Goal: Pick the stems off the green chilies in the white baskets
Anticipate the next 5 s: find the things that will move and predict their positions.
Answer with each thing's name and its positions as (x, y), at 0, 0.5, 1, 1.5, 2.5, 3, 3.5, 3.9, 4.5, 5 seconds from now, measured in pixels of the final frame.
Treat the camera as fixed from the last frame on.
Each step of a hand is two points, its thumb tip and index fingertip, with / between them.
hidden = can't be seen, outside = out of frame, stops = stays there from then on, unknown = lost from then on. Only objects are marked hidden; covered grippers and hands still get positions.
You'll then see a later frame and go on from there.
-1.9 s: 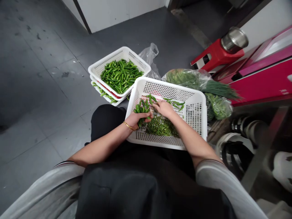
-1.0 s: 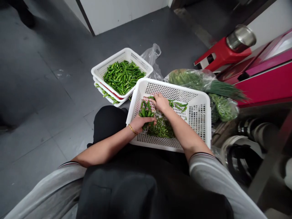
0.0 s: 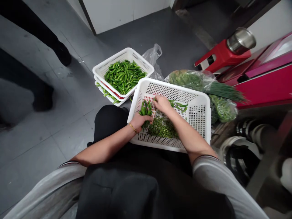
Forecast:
bunch of green chilies: (146, 111) (152, 126) (146, 116) (153, 120) (156, 129) (152, 121) hidden hidden hidden hidden
left hand: (154, 119)/(153, 117) (160, 132)/(157, 132) (156, 118)/(154, 118) (159, 126)/(158, 123) (161, 137)/(161, 134) (158, 126)/(157, 125) unknown
right hand: (154, 102)/(153, 101) (155, 113)/(156, 112) (156, 115)/(158, 118) (164, 120)/(161, 119) (164, 126)/(161, 126) (174, 119)/(174, 123) (170, 126)/(168, 125) (167, 111)/(168, 108) (168, 104)/(169, 105) (166, 116)/(165, 114)

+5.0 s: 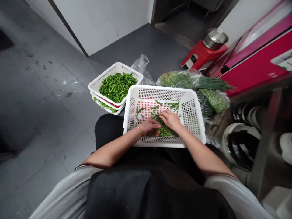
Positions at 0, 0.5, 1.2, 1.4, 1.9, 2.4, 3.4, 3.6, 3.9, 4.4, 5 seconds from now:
small bunch of green chilies: hidden hidden hidden (148, 126) (139, 121) (161, 122) (149, 105) (152, 110) (152, 123) (153, 116) (158, 119)
left hand: (163, 125)/(159, 125) (156, 112)/(150, 116) (145, 118)/(146, 116) (153, 129)/(152, 129) (149, 125)/(144, 125) (166, 127)/(163, 126) (159, 107)/(154, 108) (162, 111)/(159, 111) (161, 126)/(160, 124) (158, 112)/(161, 113) (166, 119)/(162, 120)
right hand: (160, 115)/(159, 114) (157, 119)/(156, 120) (148, 114)/(149, 115) (154, 123)/(155, 125) unknown

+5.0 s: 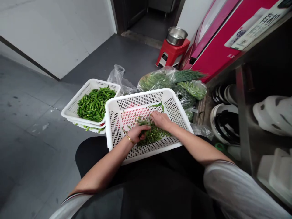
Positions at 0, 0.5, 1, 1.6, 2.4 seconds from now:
small bunch of green chilies: (143, 129) (141, 122) (140, 137) (137, 125) (137, 123)
left hand: (150, 127)/(147, 128) (150, 127)/(146, 124) (144, 133)/(145, 134) (146, 126)/(142, 126) (144, 124)/(143, 121)
right hand: (153, 115)/(152, 115) (149, 120)/(149, 120) (161, 116)/(161, 113) (147, 131)/(146, 123) (145, 121)/(144, 118)

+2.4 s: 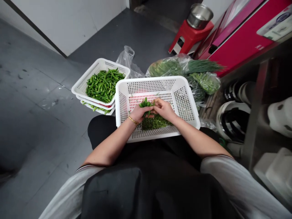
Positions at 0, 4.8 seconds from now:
white perforated plastic basket: (156, 108) (202, 89)
clear plastic bag of vegetable scraps: (166, 68) (152, 78)
left hand: (154, 108)/(152, 106) (151, 83)/(148, 74)
right hand: (154, 106)/(153, 103) (205, 111)/(210, 112)

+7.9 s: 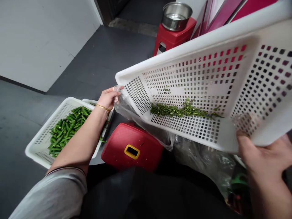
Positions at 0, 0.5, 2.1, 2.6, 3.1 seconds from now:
white perforated plastic basket: (201, 88) (179, 98) (164, 117) (211, 90) (146, 149)
clear plastic bag of vegetable scraps: (130, 113) (130, 119) hidden (126, 117) hidden
left hand: (121, 94)/(123, 88) (124, 101)/(126, 97) unknown

